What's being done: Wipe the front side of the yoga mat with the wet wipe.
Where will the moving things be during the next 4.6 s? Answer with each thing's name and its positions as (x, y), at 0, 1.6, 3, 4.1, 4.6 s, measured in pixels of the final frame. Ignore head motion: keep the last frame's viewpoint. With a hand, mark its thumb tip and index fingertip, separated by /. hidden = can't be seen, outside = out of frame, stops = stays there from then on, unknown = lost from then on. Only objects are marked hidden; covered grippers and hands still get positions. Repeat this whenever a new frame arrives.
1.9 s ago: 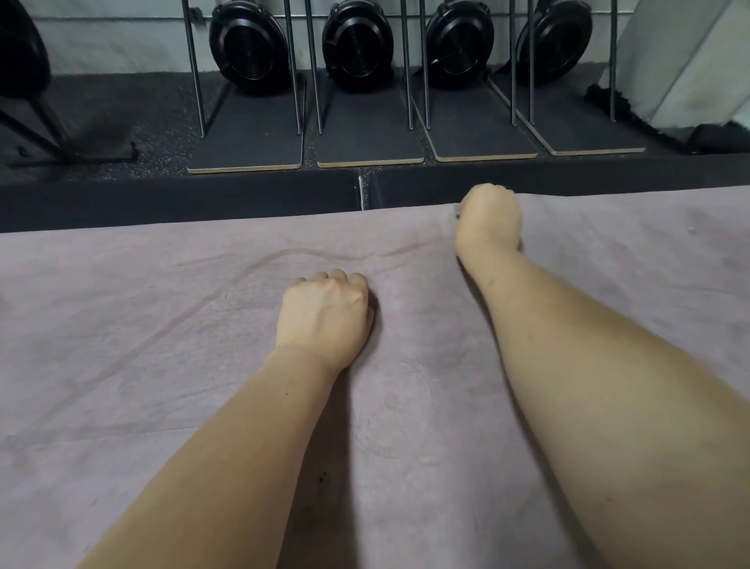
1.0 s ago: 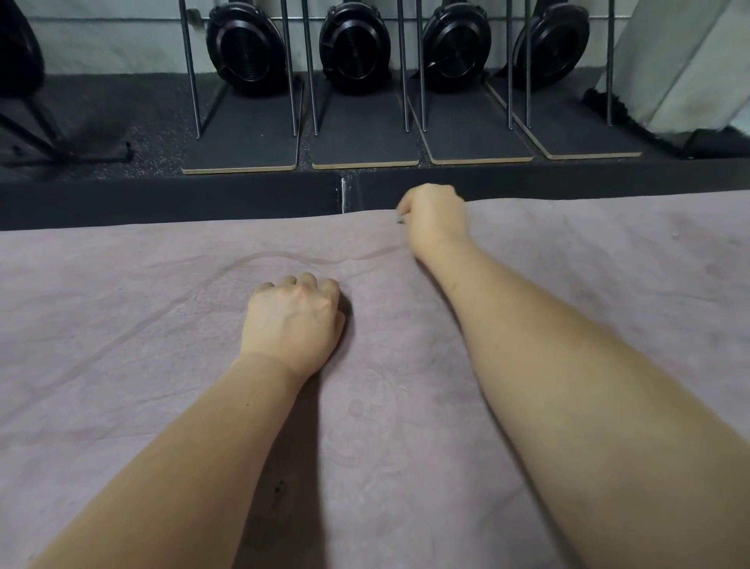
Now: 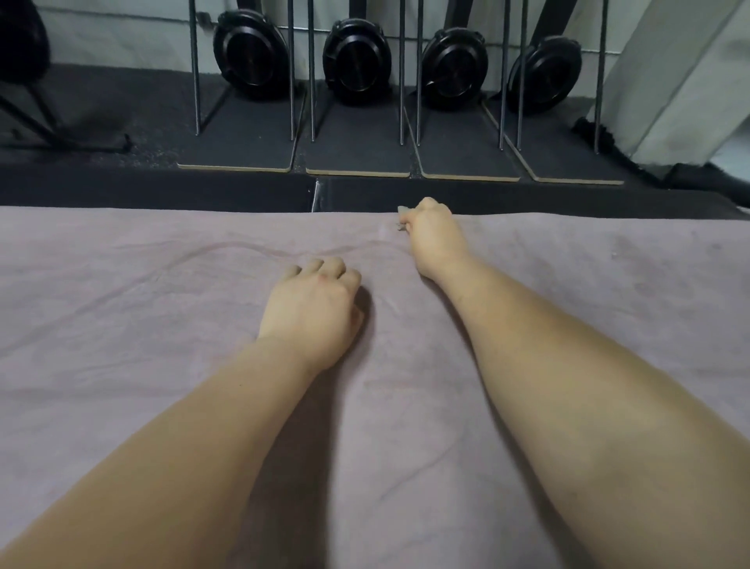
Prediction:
crumpled gray wet wipe: (403, 218) hidden (558, 263) (428, 311) (568, 301)
left hand: (346, 307)/(341, 297) (417, 311)/(407, 290) (413, 312)/(400, 296) (445, 408)/(421, 369) (450, 411)/(423, 374)
right hand: (411, 229)/(407, 230) (520, 241)/(508, 234) (579, 272)/(569, 274) (442, 330)/(444, 327) (590, 317)/(581, 312)

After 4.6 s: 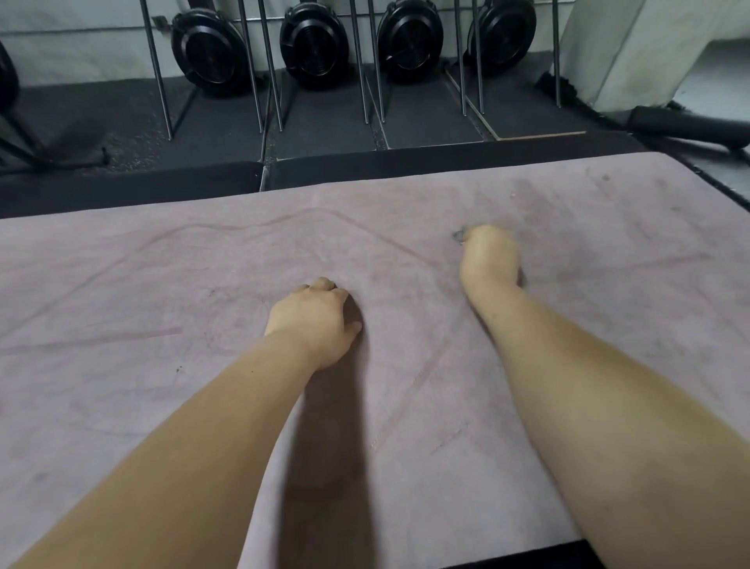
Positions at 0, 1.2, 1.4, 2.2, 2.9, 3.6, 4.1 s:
crumpled gray wet wipe: (461, 235) (379, 275) (466, 261) (489, 280) (432, 319) (404, 351) (414, 374)
left hand: (357, 323)/(341, 302) (352, 326)/(340, 297) (356, 336)/(349, 301) (357, 360)/(350, 329) (355, 377)/(348, 350) (345, 408)/(352, 374) (354, 428)/(361, 392)
right hand: (476, 245)/(473, 243) (398, 285)/(395, 280) (482, 271)/(488, 268) (518, 288)/(512, 284) (447, 327)/(449, 325) (420, 359)/(422, 355) (435, 386)/(423, 378)

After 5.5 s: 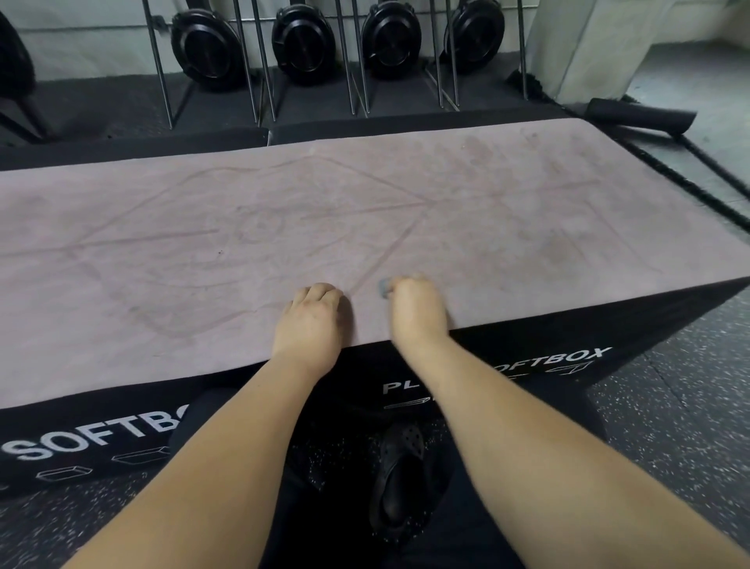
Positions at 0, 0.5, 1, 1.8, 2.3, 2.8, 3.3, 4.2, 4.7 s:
crumpled gray wet wipe: (384, 287) (429, 292) (378, 322) (483, 275) (478, 278) (536, 276) (545, 275) (502, 277) (515, 271)
left hand: (327, 319)/(337, 297) (325, 326)/(334, 299) (328, 335)/(337, 304) (419, 285)/(424, 270) (457, 292)/(454, 277) (448, 281)/(448, 274) (447, 281)/(449, 272) (456, 281)/(451, 274) (457, 285)/(452, 281)
right hand: (401, 296)/(393, 294) (450, 304)/(441, 296) (398, 336)/(394, 333) (497, 284)/(487, 276) (484, 303)/(476, 287) (546, 290)/(531, 279) (555, 275)/(553, 271) (515, 299)/(502, 290) (526, 294)/(514, 283)

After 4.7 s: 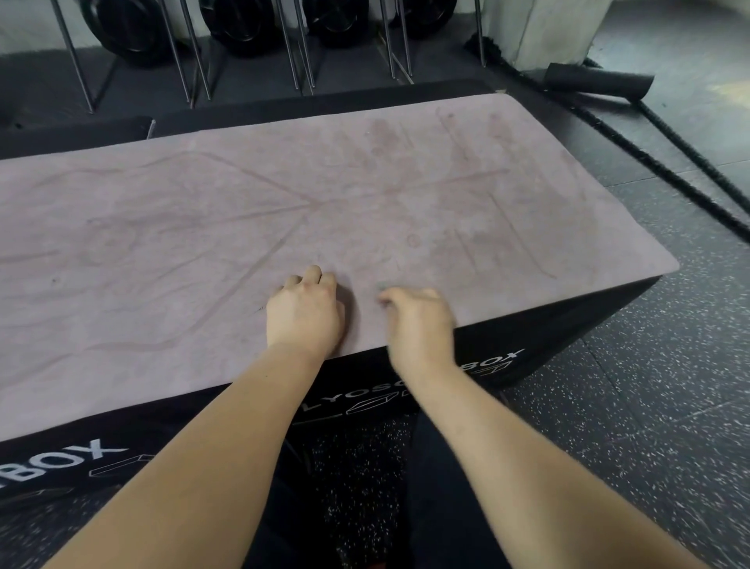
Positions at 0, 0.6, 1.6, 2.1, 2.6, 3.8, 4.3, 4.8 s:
crumpled gray wet wipe: (383, 290) (439, 261) (344, 259) (400, 219) (447, 187) (354, 173) hidden hidden
left hand: (324, 306)/(319, 301) (321, 306)/(317, 306) (322, 286)/(316, 294) (325, 266)/(318, 275) (323, 241)/(320, 244) (325, 201)/(318, 194) (331, 184)/(318, 180) (328, 179)/(318, 181)
right hand: (395, 315)/(382, 304) (451, 277)/(435, 261) (357, 267)/(344, 260) (380, 237)/(372, 228) (462, 200)/(455, 193) (367, 190)/(361, 187) (370, 166)/(360, 161) (444, 148)/(432, 141)

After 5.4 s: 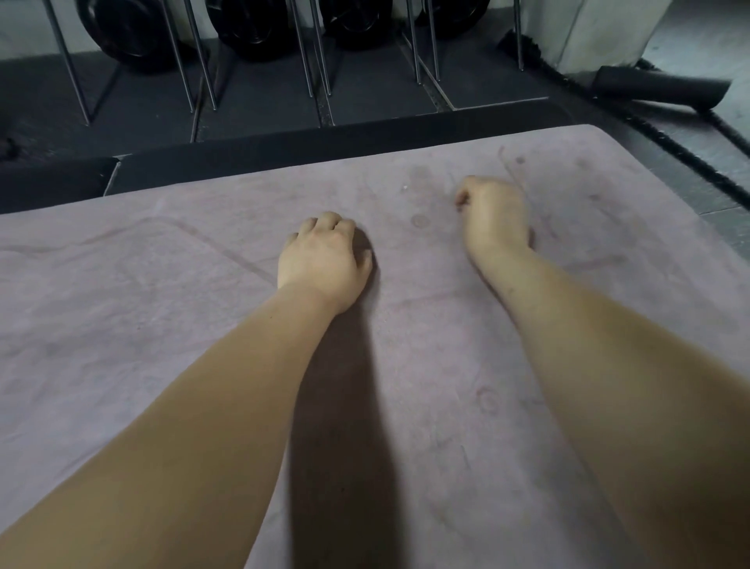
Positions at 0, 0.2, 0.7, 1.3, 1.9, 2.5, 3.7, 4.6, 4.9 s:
crumpled gray wet wipe: (459, 205) (448, 202) (419, 192) (386, 182) (344, 170) (354, 159) (524, 151) (564, 126) (475, 132)
left hand: (364, 251)/(348, 237) (367, 248)/(347, 240) (368, 248)/(346, 245) (370, 247)/(347, 243) (357, 233)/(342, 236) (355, 238)/(342, 240) (487, 217)/(465, 214) (490, 221)/(464, 225) (490, 222)/(465, 225)
right hand: (475, 213)/(460, 201) (495, 200)/(476, 187) (465, 193)/(449, 184) (401, 192)/(389, 194) (369, 192)/(354, 189) (380, 179)/(362, 181) (536, 154)/(524, 157) (577, 126)/(573, 141) (490, 150)/(476, 141)

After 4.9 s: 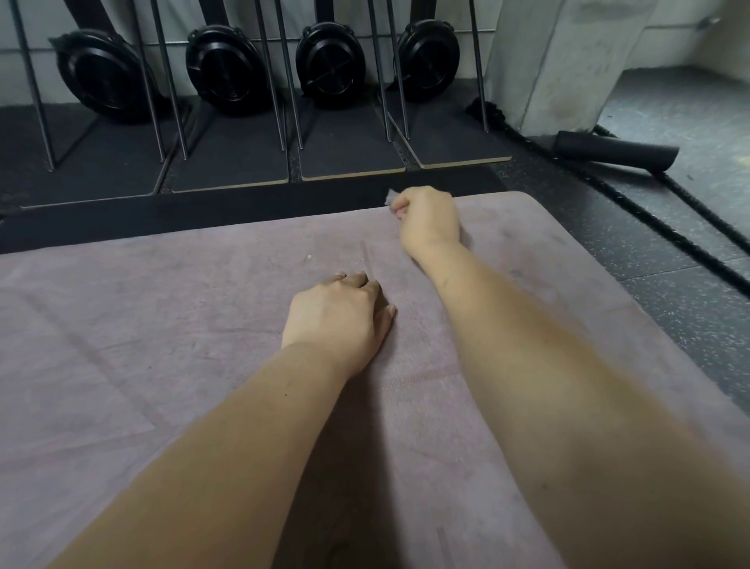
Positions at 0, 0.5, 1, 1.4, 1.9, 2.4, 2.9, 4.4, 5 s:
crumpled gray wet wipe: (391, 198) (395, 207) (369, 227) (347, 244) (438, 250) (528, 256) (526, 239) (524, 268) (549, 287)
left hand: (390, 303)/(368, 303) (390, 302)/(367, 302) (387, 303)/(365, 302) (385, 302)/(369, 303) (386, 302)/(365, 302) (387, 302)/(366, 304) (386, 302)/(365, 300) (366, 303)/(370, 275) (385, 364)/(376, 327)
right hand: (408, 218)/(394, 208) (417, 226)/(403, 225) (510, 226)/(507, 225) (370, 251)/(350, 247) (468, 239)/(450, 231) (547, 255)/(521, 246) (541, 254)/(530, 230) (540, 286)/(516, 278) (568, 305)/(553, 293)

